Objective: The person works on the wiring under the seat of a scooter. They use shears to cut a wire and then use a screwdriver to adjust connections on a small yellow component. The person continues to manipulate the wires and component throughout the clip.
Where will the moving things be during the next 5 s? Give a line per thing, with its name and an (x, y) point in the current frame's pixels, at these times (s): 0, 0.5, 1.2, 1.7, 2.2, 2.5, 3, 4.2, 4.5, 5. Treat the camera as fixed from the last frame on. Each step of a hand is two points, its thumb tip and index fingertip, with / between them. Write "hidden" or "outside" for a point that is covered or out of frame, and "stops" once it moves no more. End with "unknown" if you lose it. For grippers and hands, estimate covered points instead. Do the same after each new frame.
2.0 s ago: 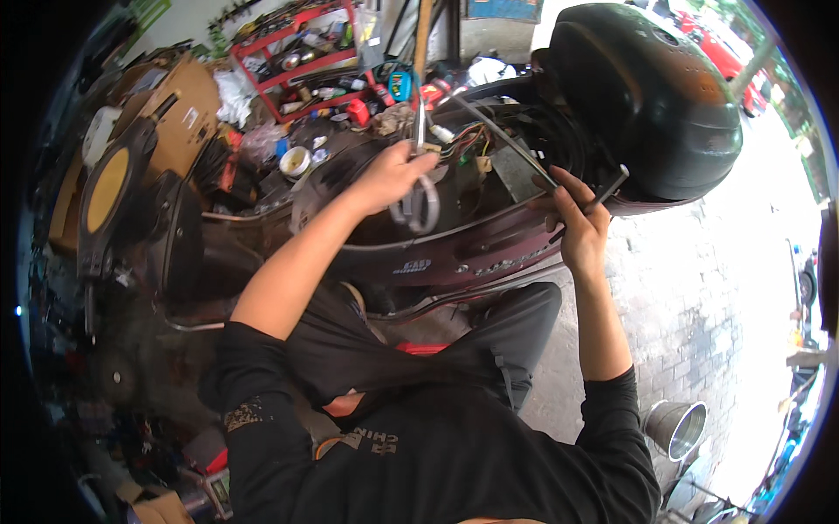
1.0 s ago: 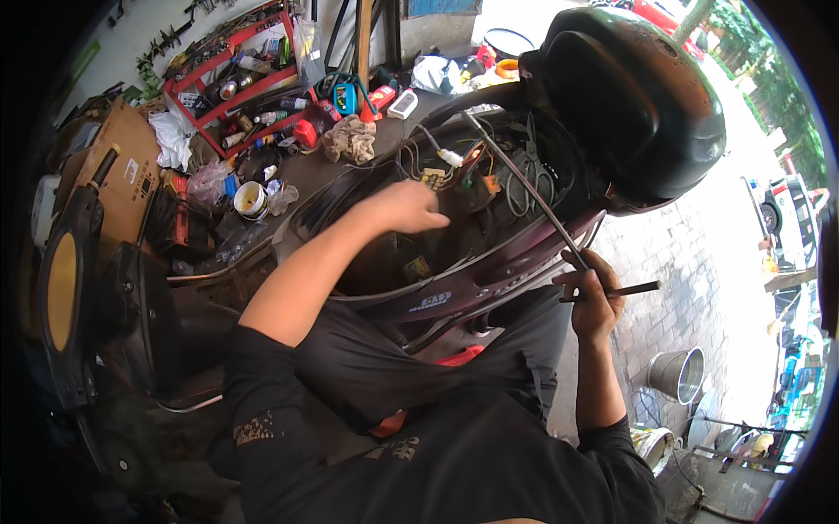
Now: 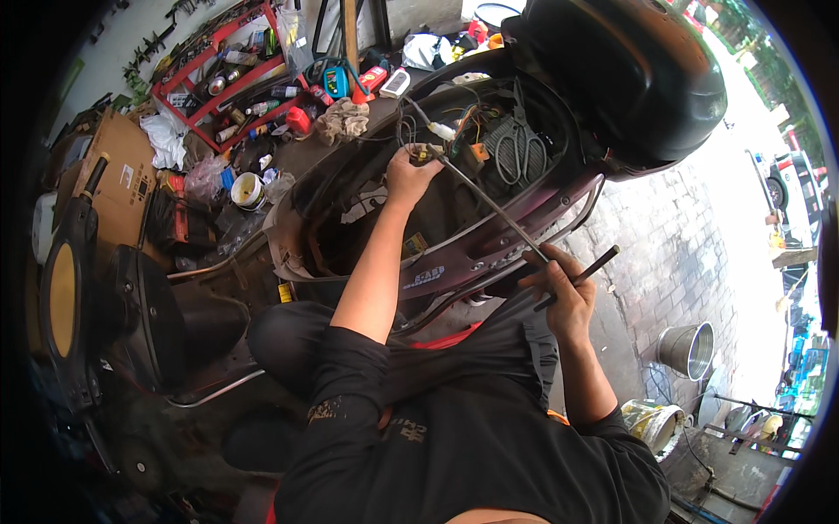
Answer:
T-handle socket wrench: (511, 223) (511, 213) (508, 210) (508, 205) (507, 219) (505, 216) (496, 221) (504, 223) (495, 226) (493, 228)
left hand: (438, 157)/(426, 147) (445, 158)/(436, 152) (449, 158)/(437, 151) (444, 161)/(433, 154) (450, 159)/(432, 155) (449, 160)/(432, 154) (451, 159)/(431, 151) (444, 169)/(441, 155) (419, 146)/(435, 156) (416, 142)/(434, 155)
right hand: (556, 263)/(545, 246) (566, 255)/(554, 240) (569, 243)/(544, 230) (557, 244)/(543, 219) (552, 258)/(545, 246) (568, 249)/(552, 248) (538, 278)/(532, 251) (562, 257)/(547, 255) (544, 263)/(530, 252) (534, 284)/(532, 259)

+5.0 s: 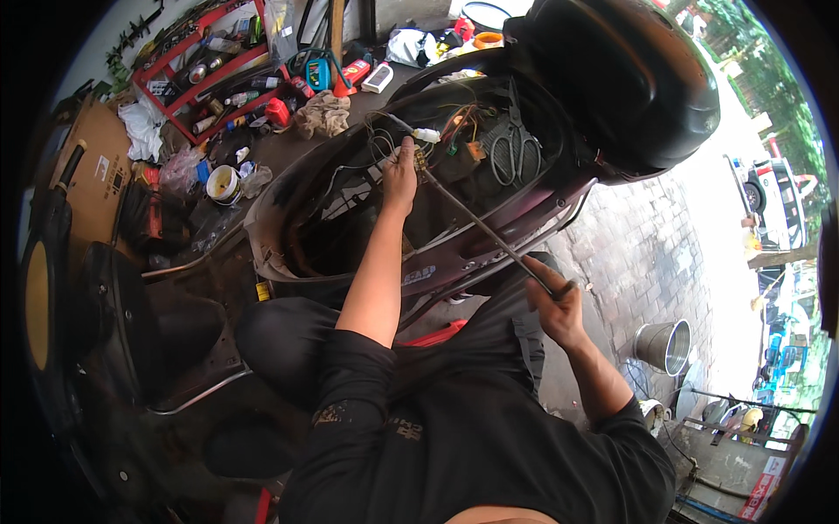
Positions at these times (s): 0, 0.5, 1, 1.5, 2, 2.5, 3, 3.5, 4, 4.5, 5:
T-handle socket wrench: (485, 228) (483, 234) (483, 239) (485, 236) (474, 248) (471, 250) (468, 243) (467, 245) (465, 250) (456, 243) (439, 242)
right hand: (527, 285)/(524, 259) (529, 277)/(520, 263) (517, 281)/(504, 264) (519, 286)/(516, 262) (512, 298)/(507, 278) (502, 290)/(490, 276) (508, 310)/(499, 273) (508, 290)/(493, 277) (501, 290)/(477, 284) (480, 303)/(476, 293) (453, 278)/(439, 279)

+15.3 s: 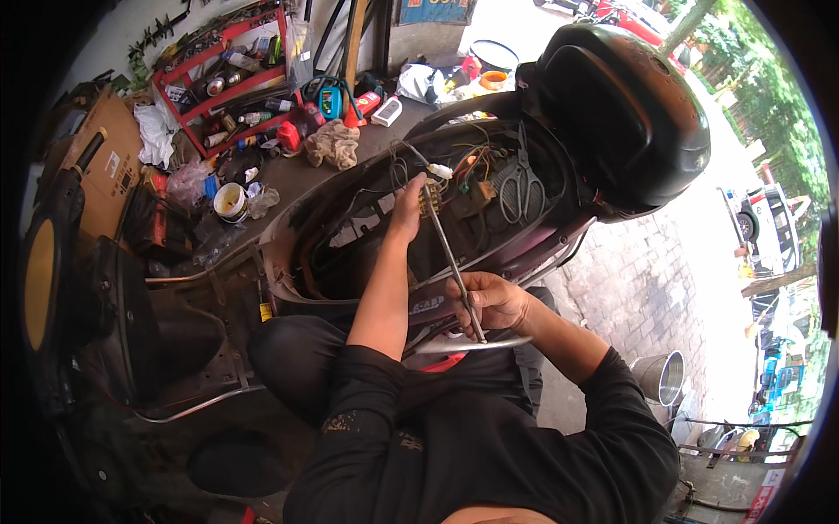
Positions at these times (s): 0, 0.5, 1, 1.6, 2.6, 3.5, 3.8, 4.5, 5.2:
T-handle socket wrench: (454, 266) (472, 271) (257, 220) (274, 286) (261, 303) stops
yellow terminal block with wires: (430, 195) (428, 196) (443, 193) (461, 190) (435, 195) (424, 198) (432, 199) (426, 205) (425, 204)
left hand: (419, 174)/(434, 182) (416, 172)/(432, 179) (433, 171)/(451, 189) (448, 179)/(468, 191) (411, 176)/(437, 185) (403, 175)/(426, 182) stops
right hand: (473, 293)/(455, 292) (491, 322)/(476, 318) (239, 257)/(243, 250) (282, 310)/(284, 304) (440, 190)/(446, 175) (426, 184)/(424, 177) (452, 176)/(451, 169) (427, 197)/(424, 184) (430, 191)/(429, 175)

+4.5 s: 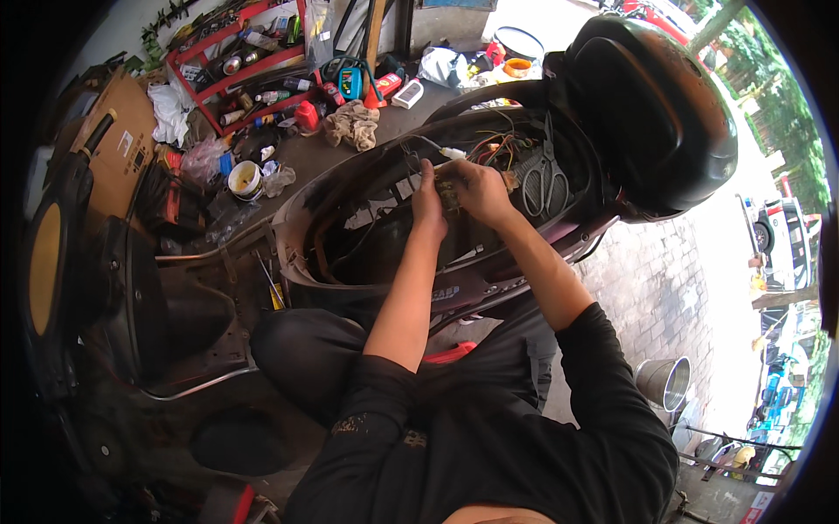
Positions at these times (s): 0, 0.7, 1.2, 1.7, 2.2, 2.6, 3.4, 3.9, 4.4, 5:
right hand: (448, 183)/(446, 170) (452, 178)/(452, 162) (451, 177)/(452, 159) (447, 179)/(446, 165) (474, 153)/(469, 146) (451, 174)/(450, 174) (451, 188)/(449, 178) stops

